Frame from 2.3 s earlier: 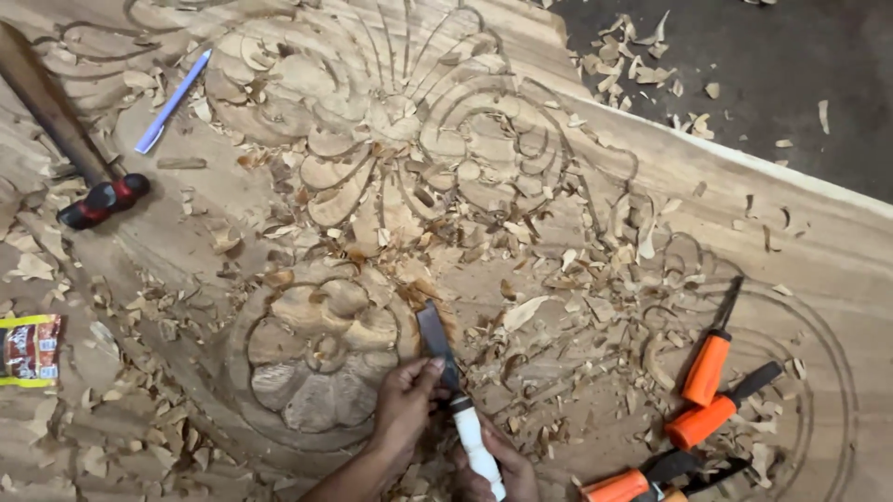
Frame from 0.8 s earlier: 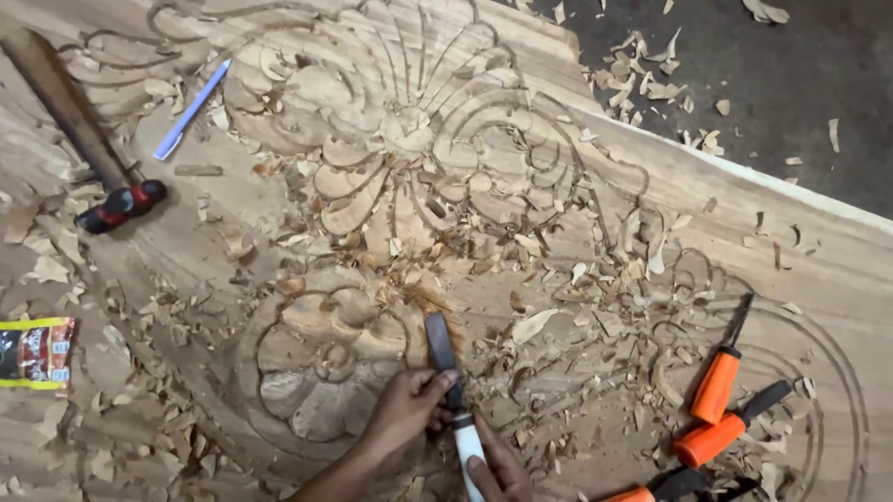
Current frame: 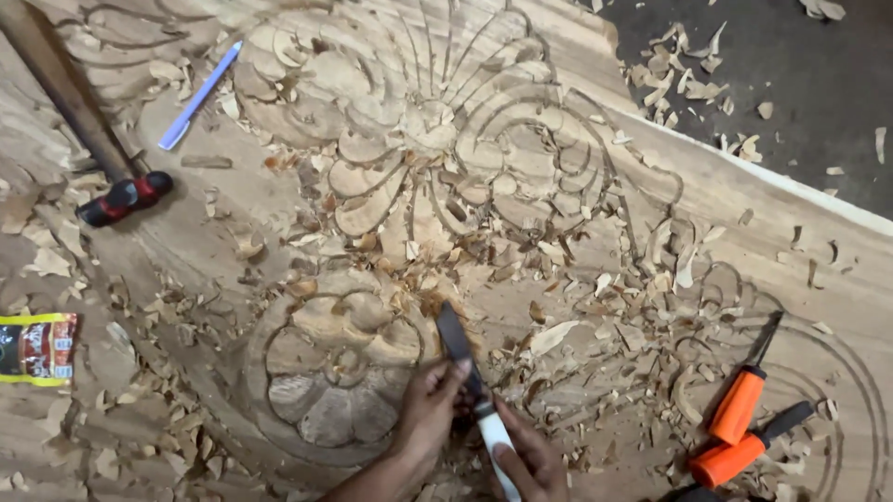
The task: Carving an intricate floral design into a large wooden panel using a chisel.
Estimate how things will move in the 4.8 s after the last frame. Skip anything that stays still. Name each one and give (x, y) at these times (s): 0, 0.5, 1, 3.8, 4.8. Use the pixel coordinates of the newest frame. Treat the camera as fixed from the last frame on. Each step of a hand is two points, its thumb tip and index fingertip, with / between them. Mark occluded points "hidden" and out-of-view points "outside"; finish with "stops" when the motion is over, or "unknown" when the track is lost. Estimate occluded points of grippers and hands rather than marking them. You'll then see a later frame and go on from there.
white-handled flat chisel: (480, 400) (462, 417) (483, 440) (485, 450) (429, 380)
left hand: (468, 370)/(476, 386) (436, 369)/(449, 383) (470, 394)/(472, 402) (484, 403)/(480, 406) (401, 324)/(412, 325)
right hand: (507, 453)/(506, 411) (494, 448)/(493, 407) (490, 482)/(484, 436) outside/(506, 477) (452, 425)/(451, 377)

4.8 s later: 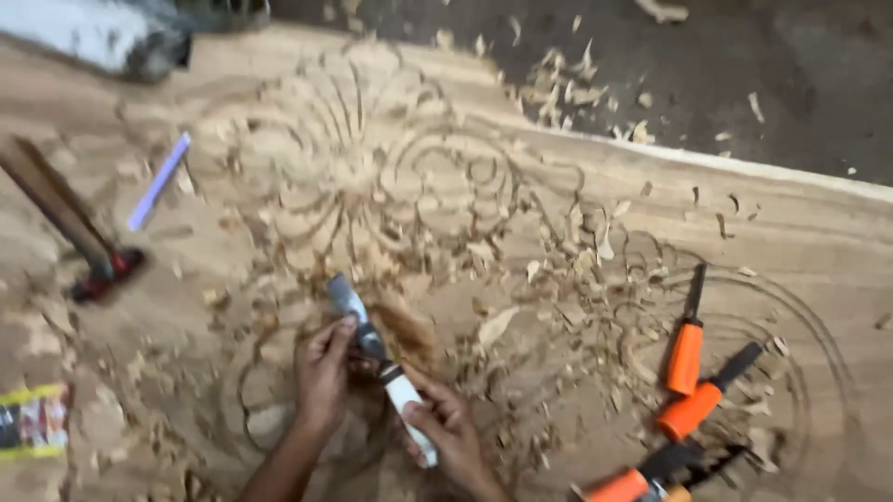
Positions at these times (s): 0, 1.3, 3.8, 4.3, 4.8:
white-handled flat chisel: (384, 367) (449, 419) hidden hidden (220, 377)
wide orange-handled chisel: (640, 477) (640, 477) hidden (683, 456) (683, 456)
left hand: (351, 320)/(362, 320) (426, 373)/(429, 384) unknown
right hand: (407, 402)/(405, 364) (471, 460)/(471, 429) unknown

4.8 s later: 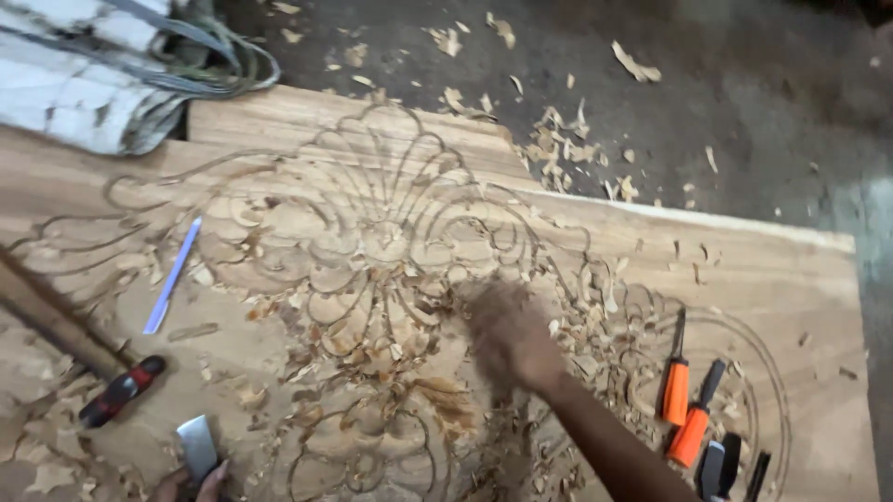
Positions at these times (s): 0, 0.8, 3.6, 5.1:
white-handled flat chisel: (207, 482) outside (458, 447) (481, 440)
left hand: (218, 468)/(207, 470) (210, 473)/(199, 469) (437, 423)/(448, 419) (452, 422)/(461, 429)
right hand: (465, 350)/(462, 339) (425, 423)/(398, 406) unknown

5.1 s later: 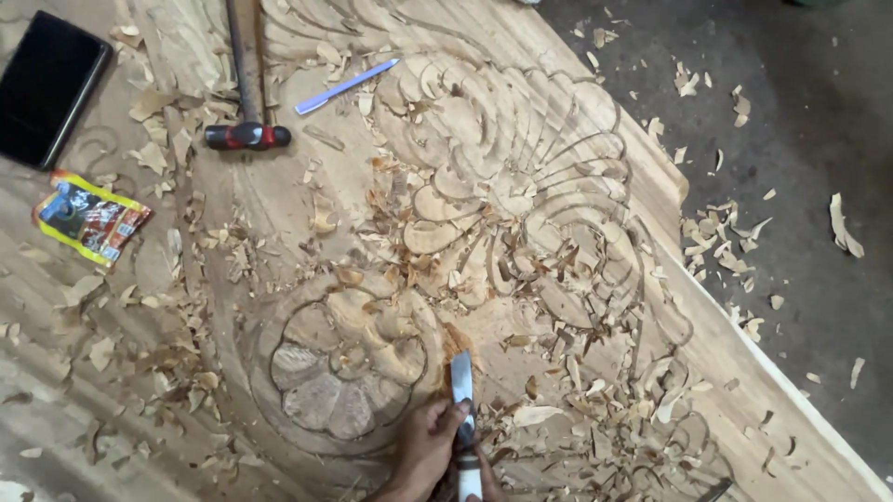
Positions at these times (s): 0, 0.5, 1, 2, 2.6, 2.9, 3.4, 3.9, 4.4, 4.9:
white-handled flat chisel: (466, 445) (468, 428) (477, 422) (526, 403) (466, 435) (464, 428) (470, 420) (462, 398) (465, 384) (514, 392)
left hand: (466, 402)/(468, 416) (461, 387)/(468, 402) (463, 377)/(472, 388) (451, 355)/(445, 342) (462, 399)/(457, 409) (462, 394)/(469, 411) (461, 379)/(469, 391) (453, 363)/(461, 375) (451, 350)/(463, 358) (430, 312)/(410, 287)

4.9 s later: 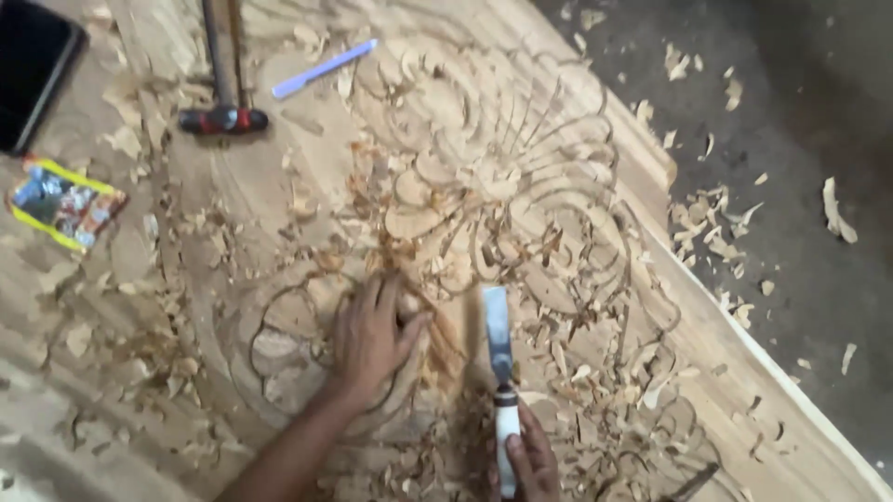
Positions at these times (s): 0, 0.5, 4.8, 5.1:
white-handled flat chisel: (505, 393) (492, 407) (472, 466) (467, 470)
left hand: (422, 315)/(402, 291) (415, 321)/(414, 312) (469, 412)/(462, 423) (466, 402)/(460, 415)

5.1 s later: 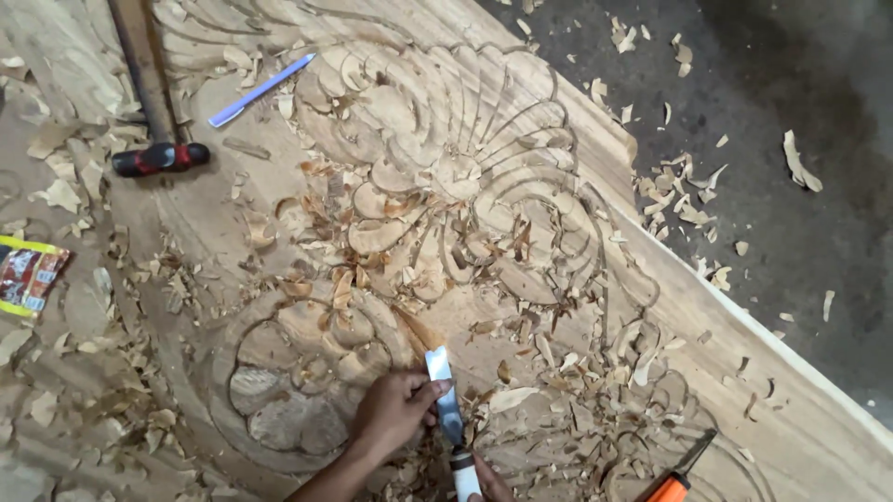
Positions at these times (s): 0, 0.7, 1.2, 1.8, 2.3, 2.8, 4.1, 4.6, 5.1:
white-handled flat chisel: (458, 448) (460, 438) (472, 462) (460, 420) (475, 447) (472, 424) (456, 422) (473, 455) (468, 445)
left hand: (445, 385)/(441, 398) (437, 384)/(436, 390) (455, 399)/(449, 411) (436, 366)/(442, 375) (447, 380)/(449, 387) (443, 367)/(446, 370) (423, 364)/(432, 371) (449, 402)/(455, 404) (447, 388)/(450, 400)

